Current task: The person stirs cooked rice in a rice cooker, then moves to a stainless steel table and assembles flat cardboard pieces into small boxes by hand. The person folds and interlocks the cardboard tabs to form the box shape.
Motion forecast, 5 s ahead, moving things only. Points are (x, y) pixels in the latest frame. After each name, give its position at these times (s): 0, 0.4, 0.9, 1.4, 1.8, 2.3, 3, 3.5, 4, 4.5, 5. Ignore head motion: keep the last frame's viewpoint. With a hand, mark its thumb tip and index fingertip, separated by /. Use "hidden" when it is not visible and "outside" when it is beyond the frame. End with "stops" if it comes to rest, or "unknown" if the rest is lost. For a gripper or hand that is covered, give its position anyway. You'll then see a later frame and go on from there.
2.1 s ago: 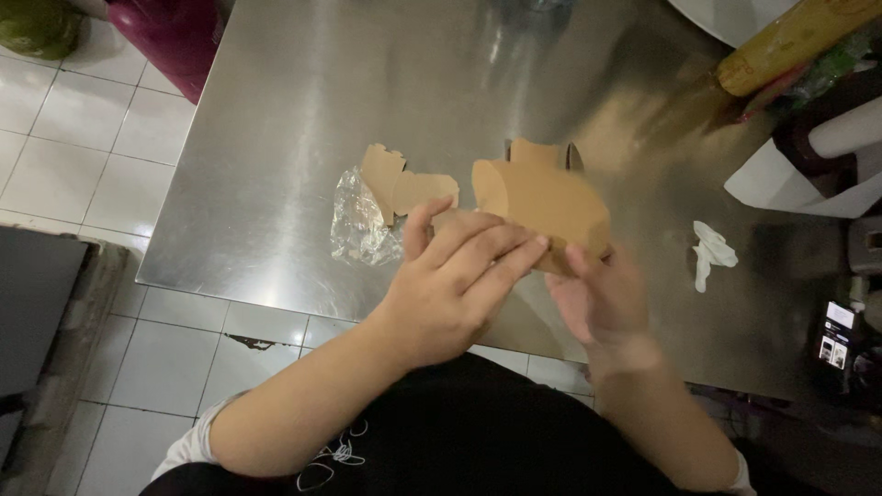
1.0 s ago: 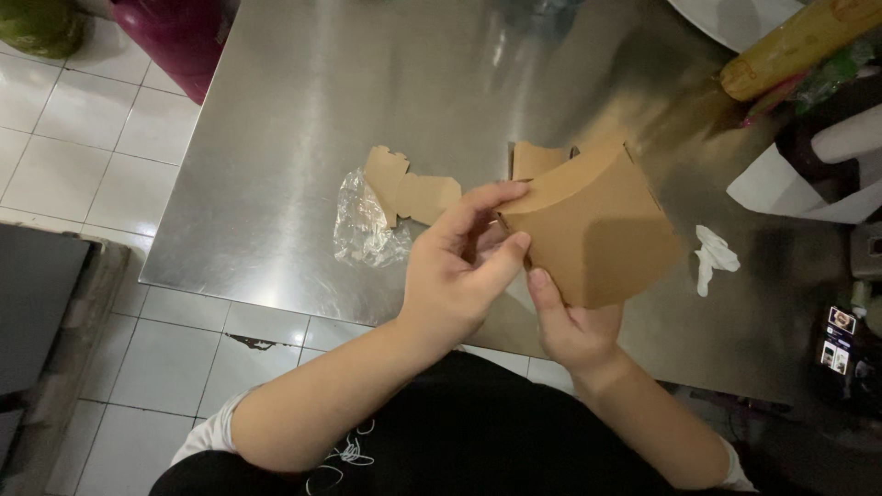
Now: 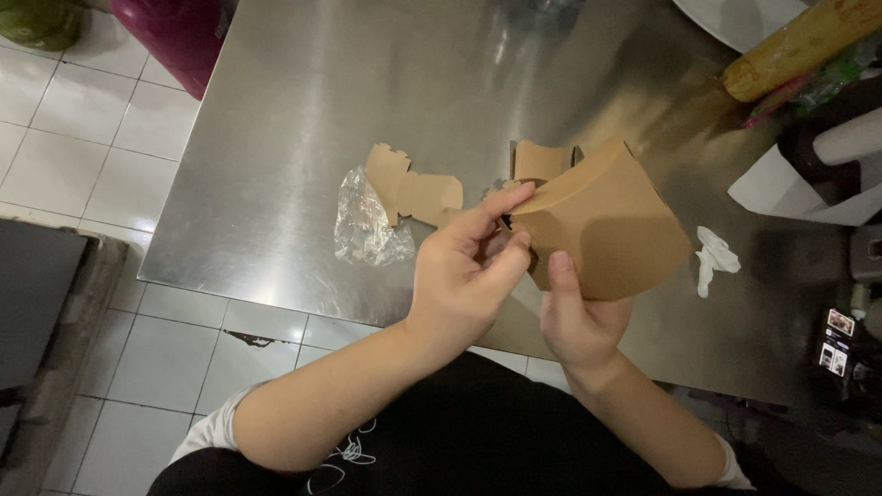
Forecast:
brown cardboard fry box: (601, 225) (593, 222) (593, 216) (589, 222) (595, 214) (567, 209) (519, 227) (478, 283) (410, 281) (401, 258) (378, 260)
left hand: (522, 243)/(529, 195) (520, 243)/(525, 194) (521, 240)/(527, 189) (519, 240)/(526, 188) (520, 241)/(508, 201) (523, 284)/(541, 219) (496, 264)/(484, 196) (462, 338)/(478, 259) (447, 327)/(452, 229) (446, 289)/(462, 250) (419, 296)/(428, 262)
right hand: (559, 260)/(583, 221) (558, 259)/(576, 216) (566, 248)/(574, 199) (564, 251)/(571, 199) (564, 250)/(575, 205) (570, 242)/(550, 196) (518, 277)/(528, 228) (454, 316)/(468, 283) (430, 305)/(486, 241) (435, 298)/(495, 245) (393, 304)/(449, 248)

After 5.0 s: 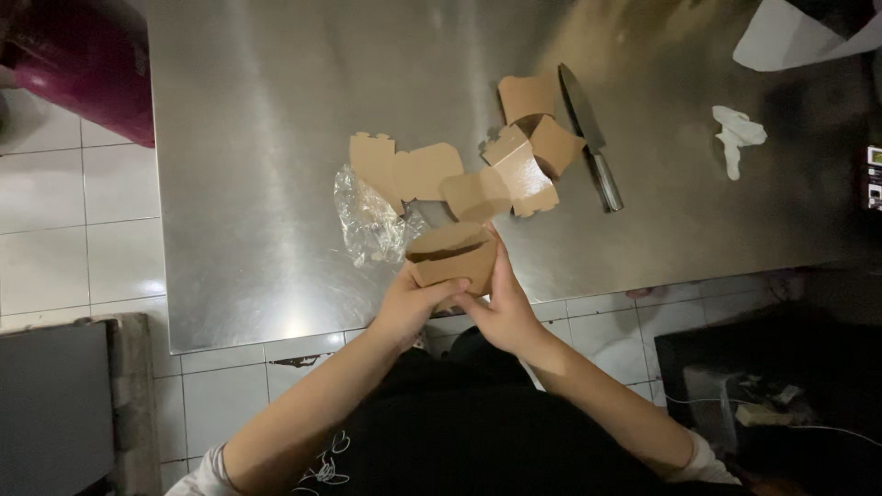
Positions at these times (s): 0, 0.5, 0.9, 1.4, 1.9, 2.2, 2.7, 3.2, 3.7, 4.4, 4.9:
brown cardboard fry box: (452, 259) (517, 264) (551, 250) (609, 227) stops
brown cardboard fry box: (507, 179) (507, 179) (507, 179) (535, 201) (538, 228) (540, 232) (521, 248) (484, 289) (482, 299) (530, 287) (580, 294)
left hand: (474, 274)/(468, 235) (429, 259)/(421, 248) (425, 263)/(421, 259) (453, 256)/(421, 214) (513, 235)/(501, 219) (545, 227)/(521, 204) (531, 250)/(494, 220) (492, 280)/(465, 264) (490, 286)/(463, 276) (559, 293)/(526, 265) (618, 314)/(598, 298)
right hand: (448, 290)/(486, 214) (526, 252)/(522, 240) (539, 218)/(554, 169) (540, 187)/(541, 181) (589, 245)/(604, 187) (578, 262)/(591, 202) (552, 282)/(563, 235) (508, 334)/(517, 286) (493, 346)/(479, 294) (564, 316)/(538, 278) (627, 301)/(640, 278)

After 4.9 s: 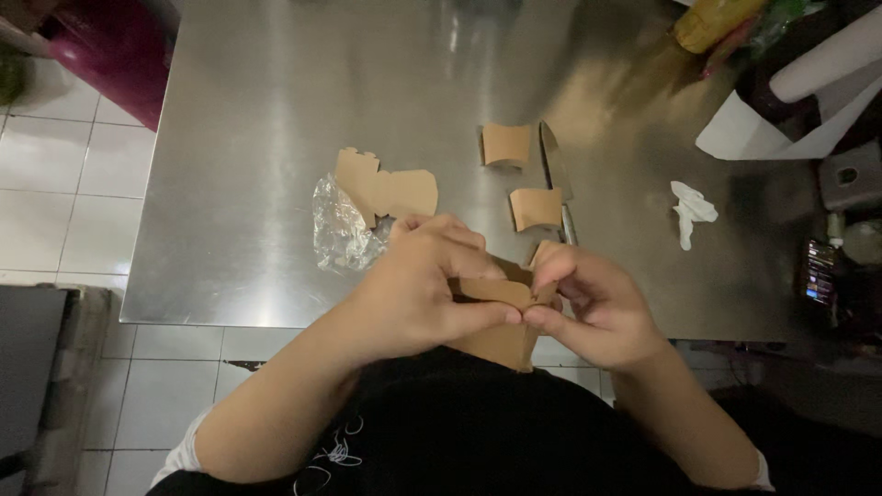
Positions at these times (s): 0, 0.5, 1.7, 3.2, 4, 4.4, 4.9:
brown cardboard fry box: (499, 314) (501, 328) (497, 322) (517, 273) (527, 214) (521, 214) (523, 205)
left hand: (510, 325)/(499, 310) (518, 326)/(506, 313) (502, 316)/(505, 300) (485, 284)/(526, 238) (483, 242)/(506, 200) (481, 238)/(505, 206) (498, 257)/(516, 218)
right hand: (530, 321)/(541, 301) (533, 319)/(544, 304) (524, 322)/(532, 305) (535, 240)/(533, 201) (554, 227)/(534, 196) (545, 231)/(521, 195) (530, 217)/(524, 196)

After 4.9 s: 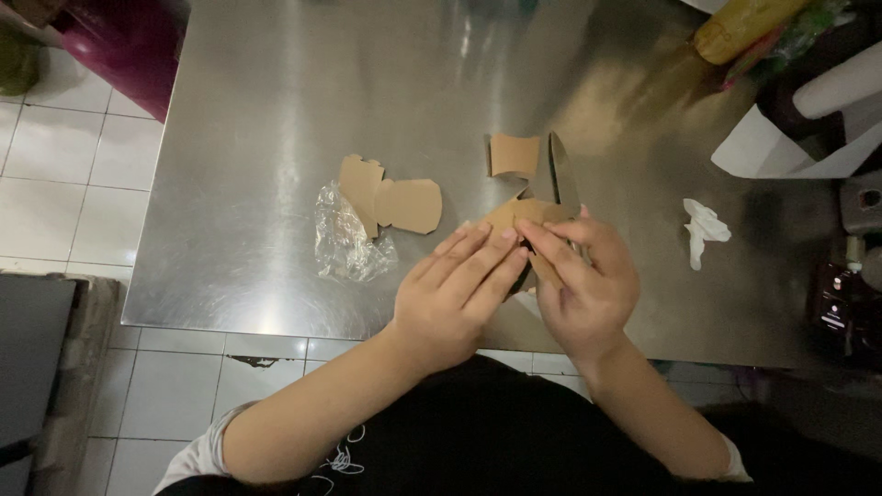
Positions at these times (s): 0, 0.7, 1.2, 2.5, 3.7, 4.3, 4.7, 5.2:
brown cardboard fry box: (524, 231) (513, 242) (514, 257) (491, 261) (511, 276) (499, 268) (494, 239) (500, 260)
left hand: (495, 286)/(515, 248) (507, 278)/(504, 262) (501, 286)/(510, 266) (476, 265)/(482, 250) (429, 261)/(434, 220) (486, 296)/(482, 261) (480, 301)/(474, 285) (503, 338)/(483, 248)
right hand: (531, 244)/(524, 225) (518, 260)/(521, 253) (524, 268)/(519, 255) (494, 296)/(499, 255) (513, 324)/(561, 281) (512, 315)/(529, 314) (512, 299)/(529, 279) (500, 332)/(535, 246)

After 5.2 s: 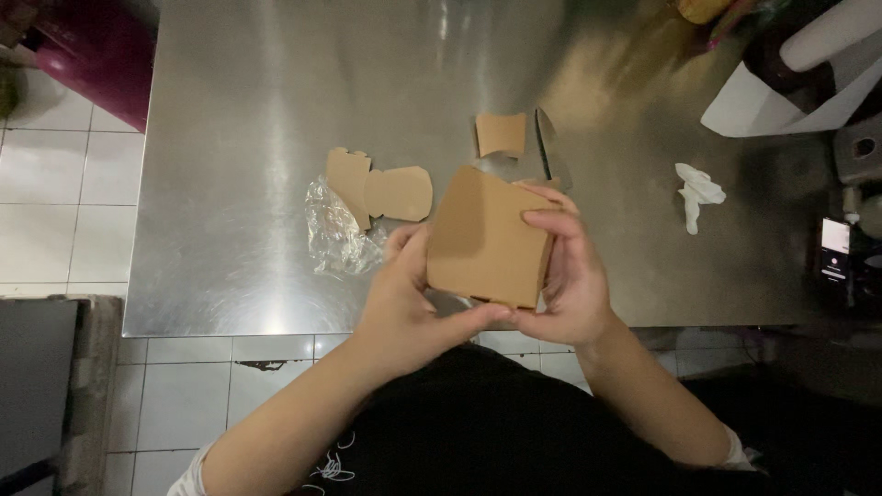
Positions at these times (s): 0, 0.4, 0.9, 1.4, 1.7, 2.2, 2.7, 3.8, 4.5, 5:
brown cardboard fry box: (491, 238) (491, 238) (435, 252) (370, 273) (363, 303) (396, 262) (377, 290) (371, 309) (355, 297) (352, 279)
left hand: (500, 317)/(472, 228) (500, 315)/(472, 225) (442, 327)/(416, 252) (367, 339)/(338, 270) (345, 366)/(358, 335) (363, 301)/(344, 235) (354, 284)/(335, 245) (334, 298)/(327, 282) (323, 309)/(318, 298) (332, 293)/(366, 259)
right hand: (498, 311)/(525, 221) (498, 316)/(529, 219) (457, 333)/(475, 225) (380, 328)/(418, 211) (366, 347)/(384, 256) (426, 284)/(432, 272) (414, 325)/(397, 290) (384, 295)/(378, 289) (358, 315)/(371, 309) (376, 306)/(378, 285)

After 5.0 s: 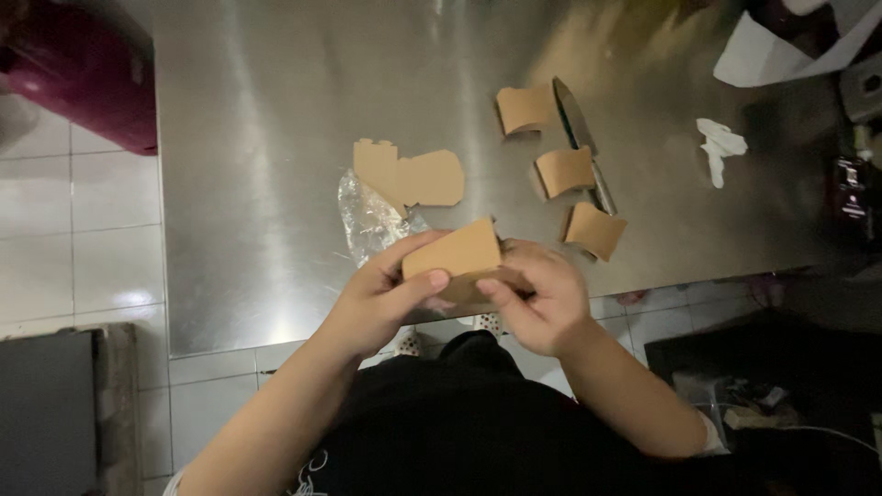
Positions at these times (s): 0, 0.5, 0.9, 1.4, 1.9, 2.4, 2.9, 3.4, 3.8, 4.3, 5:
brown cardboard fry box: (455, 260) (476, 258) (476, 263) (482, 261) (483, 263) (477, 259) (474, 260) (475, 268) (476, 274) (490, 287) (487, 273)
left hand: (440, 276)/(459, 240) (427, 250)/(435, 205) (441, 253)/(442, 214) (458, 263)/(454, 225) (459, 260)/(468, 236) (452, 257)/(459, 227) (444, 257)/(437, 209) (430, 250)/(444, 215) (439, 260)/(443, 219) (453, 278)/(450, 235) (444, 266)/(432, 224)
right hand: (484, 284)/(485, 263) (491, 279)/(469, 254) (482, 284)/(466, 258) (481, 283)/(474, 260) (479, 284)/(477, 259) (473, 282)/(469, 257) (473, 295)/(467, 268) (498, 312)/(475, 280) (517, 291)/(498, 272) (476, 299)/(476, 274) (538, 289)/(498, 258)

